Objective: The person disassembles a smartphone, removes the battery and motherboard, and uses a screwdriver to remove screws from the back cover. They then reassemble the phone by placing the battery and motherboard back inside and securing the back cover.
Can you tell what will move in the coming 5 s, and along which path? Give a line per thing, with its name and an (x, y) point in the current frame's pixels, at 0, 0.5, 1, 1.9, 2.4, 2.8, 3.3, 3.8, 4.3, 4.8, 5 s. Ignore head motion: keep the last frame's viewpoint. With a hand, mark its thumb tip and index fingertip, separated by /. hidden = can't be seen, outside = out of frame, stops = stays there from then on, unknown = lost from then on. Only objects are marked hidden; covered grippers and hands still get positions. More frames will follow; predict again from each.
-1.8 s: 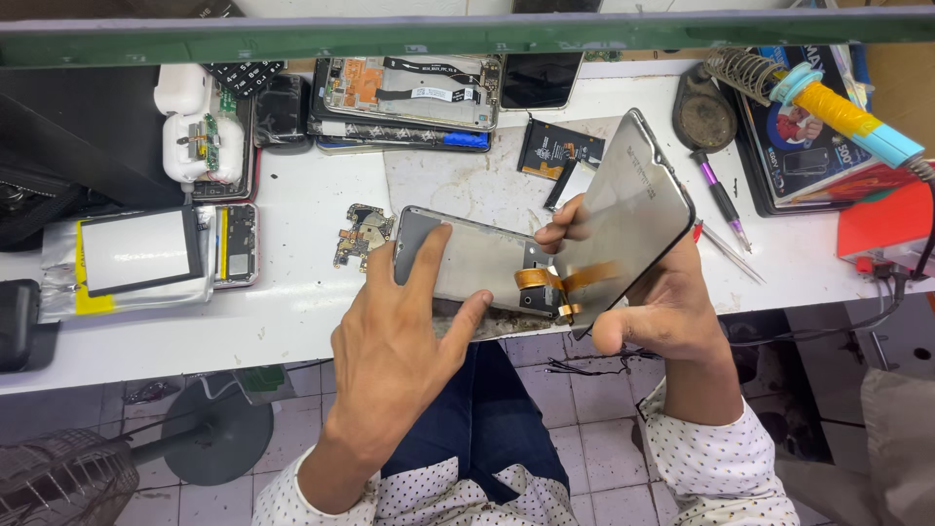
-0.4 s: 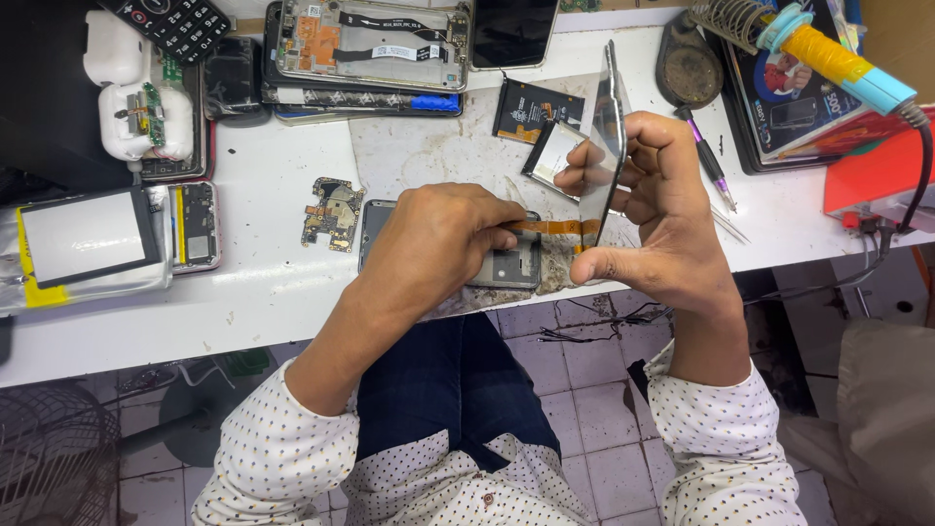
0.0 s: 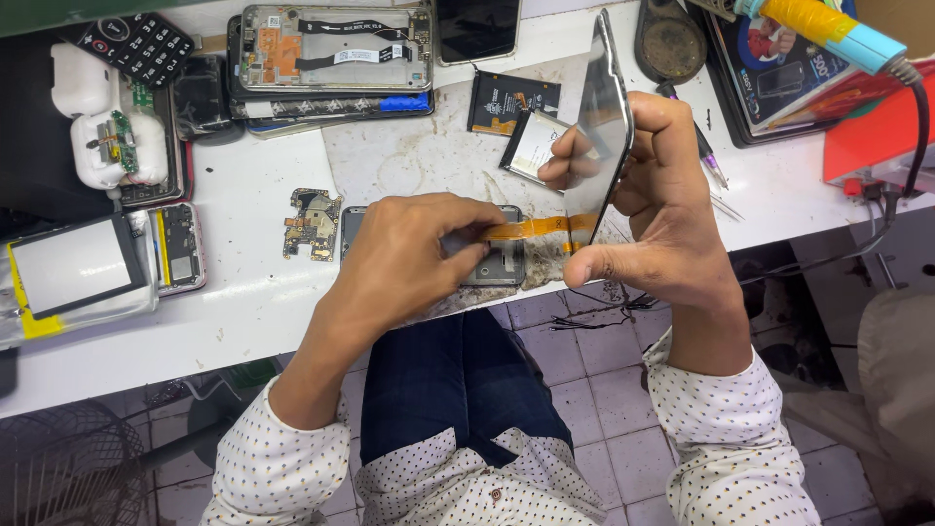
display panel with orange flex cable: (599, 139) (607, 128) (616, 135) (611, 146) (607, 150) (597, 145) (580, 163) (618, 171) (527, 199) (524, 185) (542, 180)
left hand: (482, 249)/(501, 215) (495, 248)/(498, 209) (494, 239)/(504, 214) (504, 230)/(507, 224) (493, 226)/(504, 219) (498, 245)/(502, 209) (533, 263)/(508, 202) (500, 230)/(493, 234) (467, 244)/(465, 246) (471, 305)/(439, 202) (476, 291)/(437, 195)
right hand: (568, 287)/(606, 125) (572, 267)/(613, 123) (581, 266)/(622, 126) (582, 279)/(616, 134) (578, 284)/(611, 135) (569, 279)/(611, 131) (572, 287)/(591, 112) (556, 238)/(572, 150) (491, 239)/(479, 186) (513, 239)/(484, 193) (534, 232)/(505, 190)

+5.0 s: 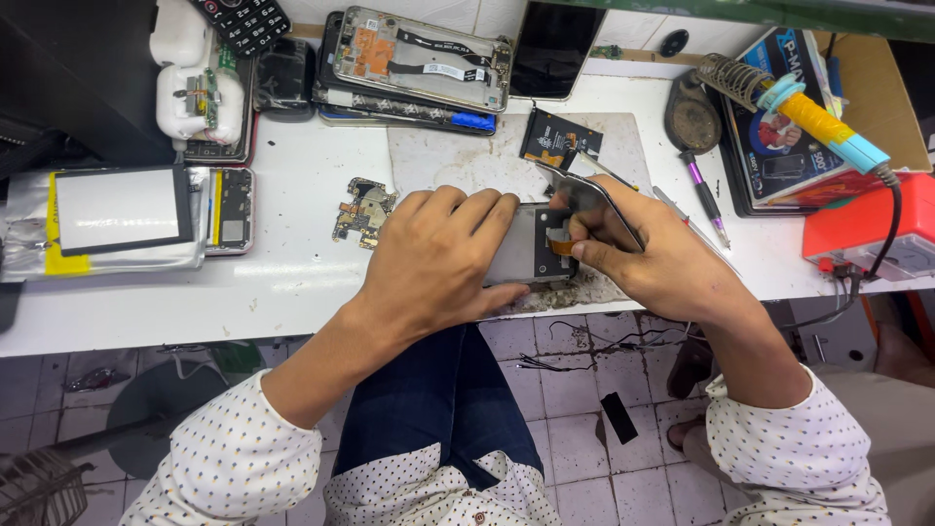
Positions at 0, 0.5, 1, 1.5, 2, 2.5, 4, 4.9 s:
smartphone chassis with motherboard: (494, 241) (523, 249) (513, 262) (486, 210) (484, 221) (506, 234) (508, 228) (514, 231)
display panel with orange flex cable: (596, 207) (578, 216) (571, 251) (593, 226) (573, 201) (565, 198) (589, 188) (586, 192)
left hand: (515, 297)/(505, 201) (556, 301)/(533, 216) (553, 310)/(527, 199) (536, 298)/(515, 149) (533, 306)/(492, 162) (557, 321)/(523, 176) (550, 317)/(525, 185) (555, 323)/(529, 189)
right hand: (579, 252)/(560, 210) (543, 258)/(576, 162) (565, 319)/(560, 198) (563, 330)/(569, 180) (581, 276)/(571, 159) (592, 274)/(552, 165) (586, 281)/(584, 141) (573, 288)/(578, 146)

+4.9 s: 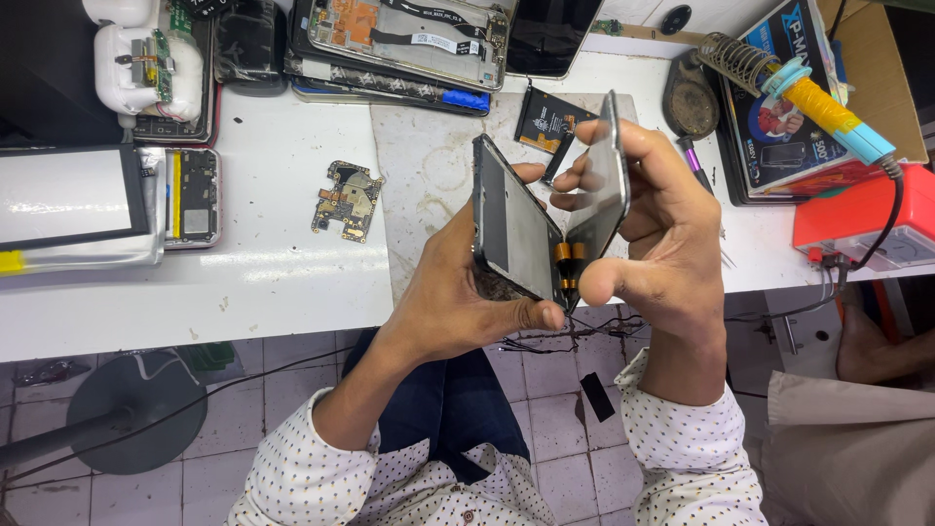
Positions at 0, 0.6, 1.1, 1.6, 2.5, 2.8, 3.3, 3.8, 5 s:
smartphone chassis with motherboard: (517, 229) (511, 220) (518, 227) (518, 225) (609, 226) (618, 224) (644, 220) (544, 217) (523, 197)
display panel with orange flex cable: (600, 190) (557, 208) (587, 185) (572, 192) hidden hidden hidden (601, 193) (630, 184)
left hand: (563, 332)/(530, 181) (567, 326)/(537, 169) (569, 329)/(534, 177) (572, 334)/(546, 168) (554, 282)/(536, 212) (549, 285)/(518, 242) (544, 301)/(553, 258) (566, 343)/(546, 209) (561, 321)/(536, 189)
right hand: (591, 300)/(587, 136) (533, 313)/(552, 135) (582, 294)/(582, 131) (564, 302)/(571, 139) (632, 326)/(618, 146) (654, 312)/(605, 157) (698, 297)/(619, 153) (583, 298)/(629, 121) (591, 259)/(659, 166)

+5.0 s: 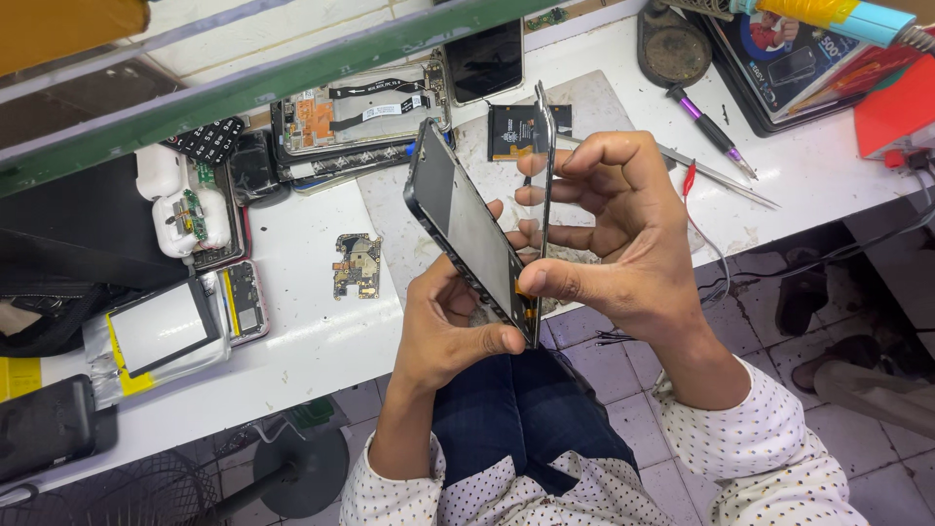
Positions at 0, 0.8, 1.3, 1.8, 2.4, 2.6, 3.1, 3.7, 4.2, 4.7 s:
smartphone chassis with motherboard: (467, 234) (485, 227) (478, 225) (473, 226) (480, 224) (476, 223) (474, 226) (479, 224) (479, 225) (555, 216)
display panel with orange flex cable: (544, 197) (506, 199) (523, 203) (546, 194) (516, 211) (523, 208) (529, 207) (499, 203) (488, 211) hidden
left hand: (519, 344)/(496, 214) (529, 347)/(523, 247) (518, 342)/(508, 225) (513, 338)/(499, 212) (518, 345)/(513, 227) (520, 348)/(505, 215) (517, 346)/(503, 215) (519, 343)/(518, 237) (524, 346)/(516, 229) (567, 374)/(506, 209)
right hand: (524, 281)/(574, 166) (509, 300)/(537, 174) (516, 294)/(547, 167) (526, 280)/(572, 153) (511, 309)/(541, 168) (509, 297)/(548, 165) (512, 306)/(559, 173) (502, 300)/(526, 160) (497, 304)/(510, 168) (576, 250)/(543, 151)

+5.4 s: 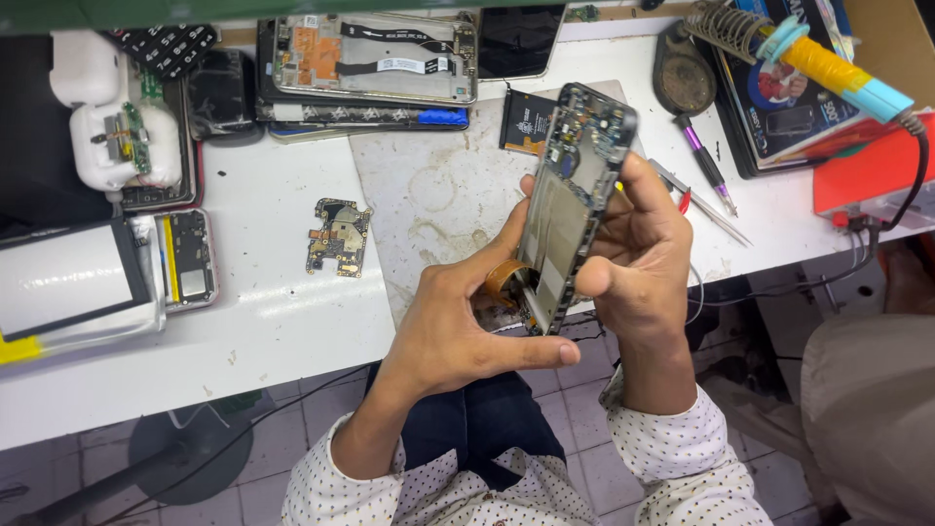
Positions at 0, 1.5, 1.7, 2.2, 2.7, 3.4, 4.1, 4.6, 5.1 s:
smartphone chassis with motherboard: (573, 205) (541, 233) (530, 229) (525, 223) (538, 226) (552, 235) (554, 236) (564, 238) (551, 260)
left hand: (564, 361)/(519, 211) (508, 255)/(508, 233) (510, 249)/(511, 243) (508, 241)/(510, 229) (504, 247)/(515, 245) (523, 264)/(519, 267) (531, 274)/(513, 289) (542, 288)/(525, 273) (505, 291)/(506, 249)
right hand: (593, 278)/(583, 146) (599, 169)/(587, 159) (609, 196)/(588, 155) (534, 291)/(575, 172) (539, 265)/(585, 172) (539, 257)/(547, 214) (540, 242)/(542, 212) (550, 250)/(555, 209) (533, 279)/(557, 238)

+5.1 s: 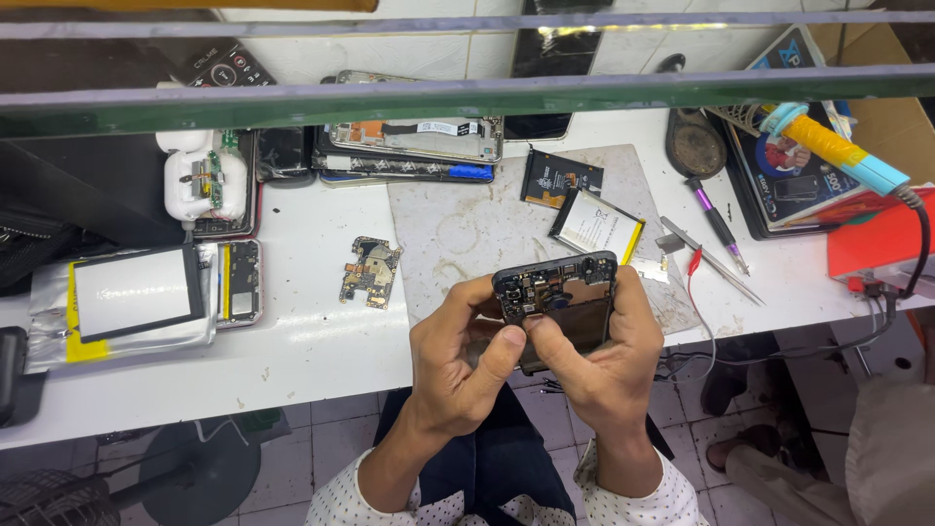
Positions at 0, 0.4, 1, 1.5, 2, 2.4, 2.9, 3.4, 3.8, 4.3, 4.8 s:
smartphone chassis with motherboard: (557, 302) (539, 320) (509, 295) (481, 269) (480, 270) (470, 270) (471, 272) (472, 278) (472, 278) (510, 266) (510, 260)
white battery with yellow edge: (596, 226) (596, 226) (596, 226) (596, 226) (596, 226) (596, 226) (596, 226) (596, 226) (596, 226) (599, 222) (533, 266)
left hand: (514, 328)/(516, 291) (511, 324)/(509, 309) (489, 293)/(492, 269) (440, 273)/(431, 241) (439, 277)/(429, 243) (428, 275)/(420, 245) (426, 274)/(418, 243) (428, 279)/(419, 248) (428, 281)/(422, 248) (482, 264)/(479, 248) (479, 274)/(484, 238)
right hand: (540, 319)/(563, 283) (523, 328)/(557, 304) (557, 320)/(550, 264) (565, 335)/(567, 281) (561, 329)/(563, 288) (550, 335)/(557, 293) (551, 333)/(558, 293) (556, 328)/(562, 298) (563, 337)/(559, 291) (594, 240)/(624, 198) (565, 260)/(568, 243)

